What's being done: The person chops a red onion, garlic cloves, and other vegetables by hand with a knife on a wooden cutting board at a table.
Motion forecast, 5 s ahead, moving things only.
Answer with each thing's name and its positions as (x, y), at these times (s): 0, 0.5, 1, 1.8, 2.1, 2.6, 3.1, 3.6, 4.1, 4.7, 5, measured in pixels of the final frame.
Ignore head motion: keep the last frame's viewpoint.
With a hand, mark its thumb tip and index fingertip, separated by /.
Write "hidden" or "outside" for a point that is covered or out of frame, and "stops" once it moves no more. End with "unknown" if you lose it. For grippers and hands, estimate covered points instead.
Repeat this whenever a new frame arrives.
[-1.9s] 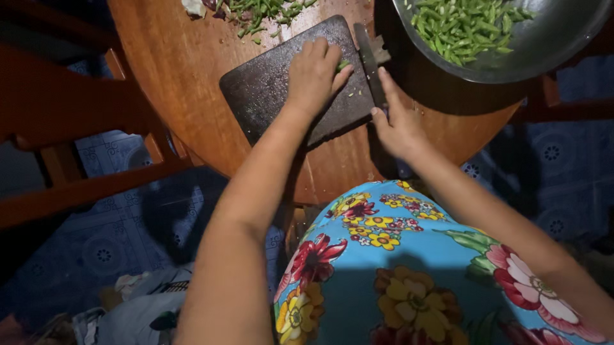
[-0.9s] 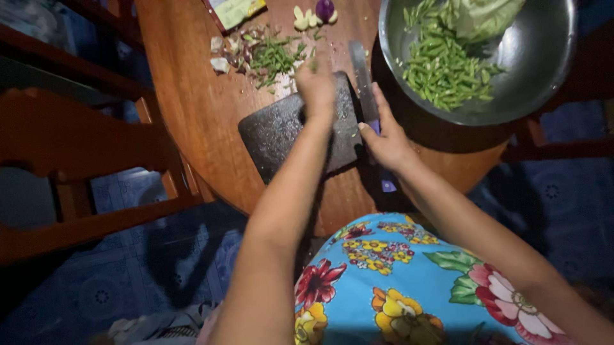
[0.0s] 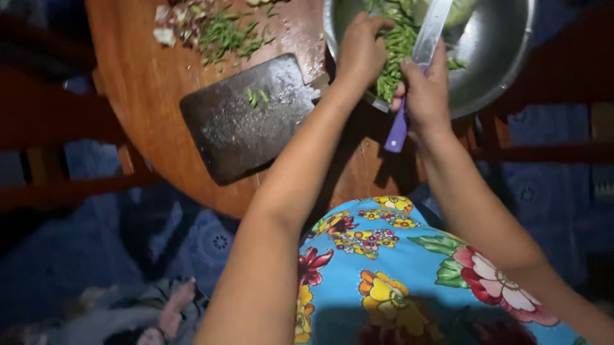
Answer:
knife with purple handle: (417, 69) (323, 90) (358, 67) (392, 48) (340, 34) (333, 29) (343, 42) (346, 45) (346, 45) (342, 46) (338, 49)
peeled garlic cloves: outside outside outside outside outside outside outside outside outside (296, 7) (286, 22)
left hand: (381, 35)/(392, 20) (287, 108)/(277, 88) (318, 85)/(318, 76) outside (304, 8)/outside outside outside outside outside outside outside
right hand: (405, 63)/(425, 31) (311, 103)/(315, 71) (343, 74)/(345, 55) (377, 47)/outside (323, 50)/(330, 17) (322, 45)/(334, 2) (332, 53)/(341, 20) (335, 53)/(346, 21) (337, 54)/(347, 24) (333, 54)/(339, 23) (331, 61)/(340, 24)

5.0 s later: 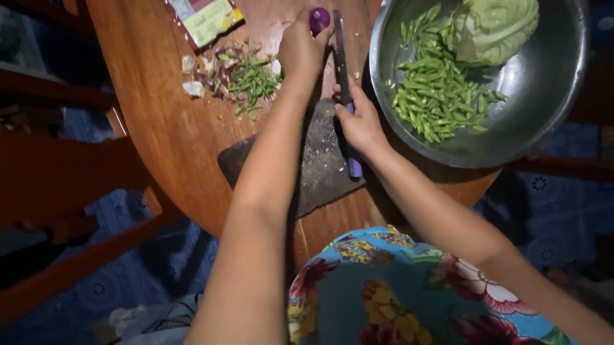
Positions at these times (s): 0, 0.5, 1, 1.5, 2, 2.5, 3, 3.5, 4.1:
knife with purple handle: (346, 96) (338, 92) (321, 92) (326, 98) (338, 123) (322, 152) (317, 152) (314, 150) (325, 161)
peeled red onion: (319, 20) (266, 64) (267, 76) (288, 91) (291, 132) (278, 146) (277, 147) (274, 146) (279, 139)
peeled garlic cloves: (293, 77) (273, 109) (275, 120) (271, 132) (267, 144) (263, 155) (265, 154) (263, 153) (267, 145)
left hand: (329, 35)/(314, 18) (263, 63)/(285, 53) (274, 68)/(284, 76) (306, 89)/(282, 69) (304, 133)/(295, 110) (298, 135)/(281, 125) (293, 132)/(285, 125) (293, 132)/(285, 125) (291, 121)/(284, 113)
right hand: (340, 108)/(348, 73) (327, 104)/(340, 68) (311, 102)/(313, 63) (317, 109)/(317, 83) (337, 134)/(341, 99) (328, 166)/(326, 144) (329, 169)/(328, 152) (321, 163)/(323, 150) (329, 175)/(334, 164)

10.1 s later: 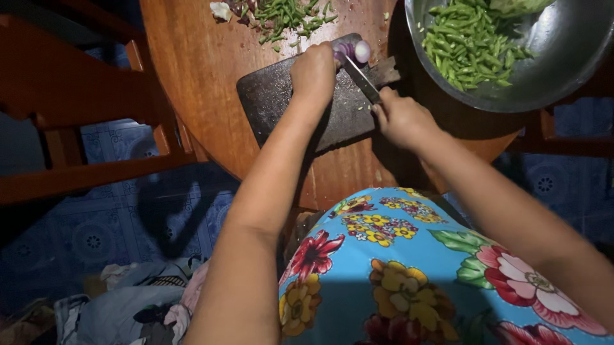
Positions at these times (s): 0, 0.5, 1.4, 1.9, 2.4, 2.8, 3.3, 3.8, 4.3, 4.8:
knife with purple handle: (374, 97) (376, 97) (373, 94) (374, 97) (366, 93) (371, 95) (397, 80) (370, 96) (372, 92) (360, 103)
peeled red onion: (342, 52) (342, 54) (342, 52) (342, 51) (342, 48) (344, 47) (346, 46) (330, 57) (329, 60) (316, 69)
red onion end piece: (362, 52) (362, 52) (362, 52) (366, 50) (379, 46) stops
left hand: (337, 58)/(330, 57) (333, 60)/(327, 59) (336, 57)/(326, 52) (333, 56)/(328, 48) (333, 55)/(322, 48) (334, 53)/(324, 46) (336, 59)/(324, 41) (330, 69)/(318, 52) (317, 50)/(309, 47) (322, 37)/(318, 43)
right hand: (375, 107)/(385, 101) (381, 112)/(389, 105) (370, 103)/(380, 103) (374, 106)/(383, 99) (373, 112)/(378, 99) (371, 106)/(379, 99) (394, 91)/(402, 87) (368, 105)/(377, 97) (372, 105)/(380, 98) (361, 114)/(369, 102)

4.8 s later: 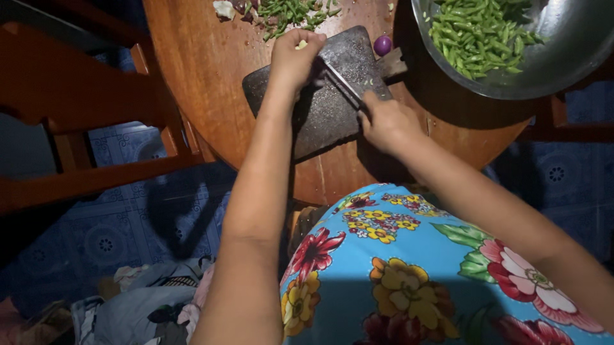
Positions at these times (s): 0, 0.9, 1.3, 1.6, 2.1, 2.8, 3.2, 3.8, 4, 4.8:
knife with purple handle: (361, 103) (381, 94) (379, 91) (380, 91) (379, 90) (376, 91) (368, 100) (380, 94) (377, 90) (375, 92)
peeled red onion: (316, 71) hidden hidden hidden hidden hidden hidden (295, 74) stops
peeled garlic cloves: (301, 44) (337, 47) (339, 47) (339, 49) (339, 51) (338, 49) (337, 45) (342, 47) (344, 47) (338, 53)
left hand: (321, 39)/(317, 45) (341, 66)/(333, 28) (341, 63)/(332, 39) (342, 63)/(334, 40) (334, 68)/(322, 50) (319, 53)/(321, 51) (318, 56)/(319, 52) (337, 56)/(333, 33) (338, 52)/(337, 34) (334, 50)/(331, 46)
right hand: (361, 115)/(369, 103) (377, 104)/(382, 97) (376, 103)/(382, 95) (376, 102)/(381, 94) (376, 102)/(381, 94) (376, 102)/(381, 93) (370, 110)/(375, 103) (380, 104)/(383, 95) (376, 97)/(383, 92) (380, 107)/(388, 95)

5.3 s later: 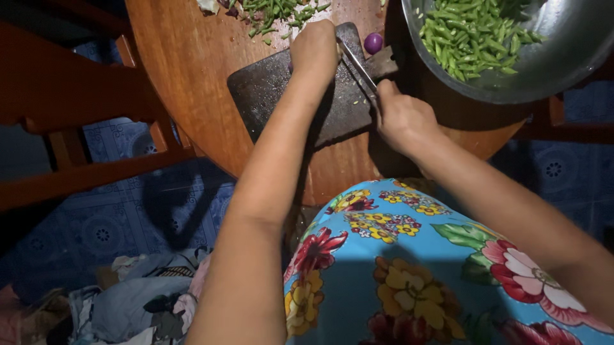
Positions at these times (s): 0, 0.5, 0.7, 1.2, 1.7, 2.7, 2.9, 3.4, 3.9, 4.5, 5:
knife with purple handle: (374, 89) (376, 98) (374, 95) (371, 92) (366, 91) (365, 99) (365, 99) (366, 95) (376, 100) (368, 94) (363, 95)
left hand: (331, 45)/(328, 41) (330, 47)/(325, 44) (332, 52)/(322, 44) (324, 45)/(323, 45) (328, 52)/(324, 47) (319, 51)/(317, 50) (322, 56)/(316, 53) (324, 54)/(318, 52) (314, 45)/(317, 42) (322, 65)/(316, 55) (315, 53)/(312, 52)
right hand: (379, 103)/(387, 95) (383, 110)/(389, 99) (378, 105)/(384, 96) (376, 107)/(384, 97) (380, 106)/(379, 95) (368, 110)/(376, 101) (368, 111)/(377, 103) (366, 103)/(375, 98) (378, 113)/(381, 98) (368, 105)/(376, 100) (366, 109)/(375, 101)

